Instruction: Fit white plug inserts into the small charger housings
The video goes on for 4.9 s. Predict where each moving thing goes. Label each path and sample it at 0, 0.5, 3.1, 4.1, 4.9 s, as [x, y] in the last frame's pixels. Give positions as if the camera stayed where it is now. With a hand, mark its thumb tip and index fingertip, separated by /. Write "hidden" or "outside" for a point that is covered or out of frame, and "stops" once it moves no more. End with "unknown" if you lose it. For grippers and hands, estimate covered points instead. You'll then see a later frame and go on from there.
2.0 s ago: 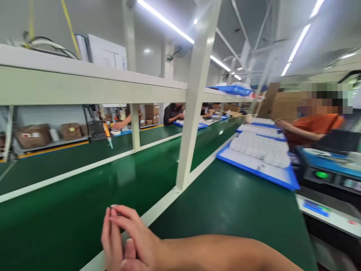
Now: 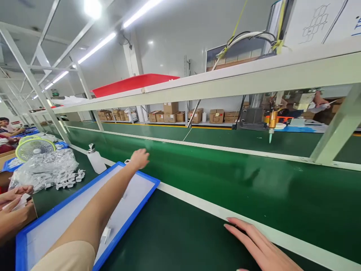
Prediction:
white charger housing: [127, 161] hidden hidden [254, 235] [256, 235]
white two-pin plug insert: hidden hidden hidden [270, 222] [262, 229]

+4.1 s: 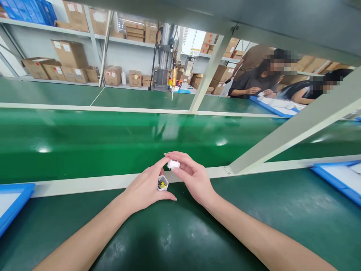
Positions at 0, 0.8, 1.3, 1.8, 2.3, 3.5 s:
white charger housing: [162, 183] [165, 180] [166, 178] [165, 179] [164, 179] [171, 188]
white two-pin plug insert: [174, 164] [168, 174] [171, 176] stops
left hand: [175, 197]/[169, 158] [169, 185]/[165, 172] [171, 186]/[166, 178] [174, 187]/[167, 184] [175, 186]/[168, 183] [177, 188]/[169, 186]
right hand: [173, 168]/[170, 156] [167, 185]/[155, 172] [169, 179]/[162, 169] [167, 177]/[167, 174] [166, 175]/[169, 179] [177, 192]/[175, 174]

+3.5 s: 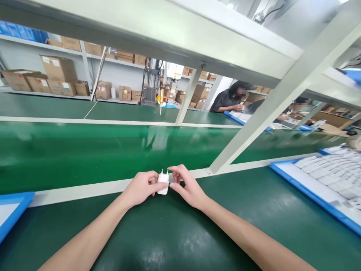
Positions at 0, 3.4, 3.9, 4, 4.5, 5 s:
white charger housing: [163, 186] hidden hidden hidden [129, 216] [162, 198]
white two-pin plug insert: [164, 175] hidden hidden hidden [163, 188] [175, 173]
right hand: [168, 187]/[166, 173] [144, 221]/[136, 212] unknown

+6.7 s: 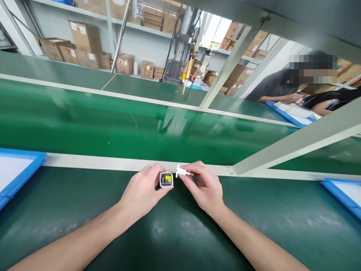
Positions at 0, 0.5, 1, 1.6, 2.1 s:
white charger housing: [166, 180] [164, 186] stops
white two-pin plug insert: [180, 172] [172, 185] stops
left hand: [168, 185]/[163, 180] [164, 190]/[159, 186] [171, 191]/[161, 188] [173, 192]/[165, 188] [174, 193]/[165, 189]
right hand: [182, 175]/[181, 171] [178, 186]/[172, 184] [175, 184]/[171, 185] [176, 183]/[173, 185] [174, 183]/[173, 188]

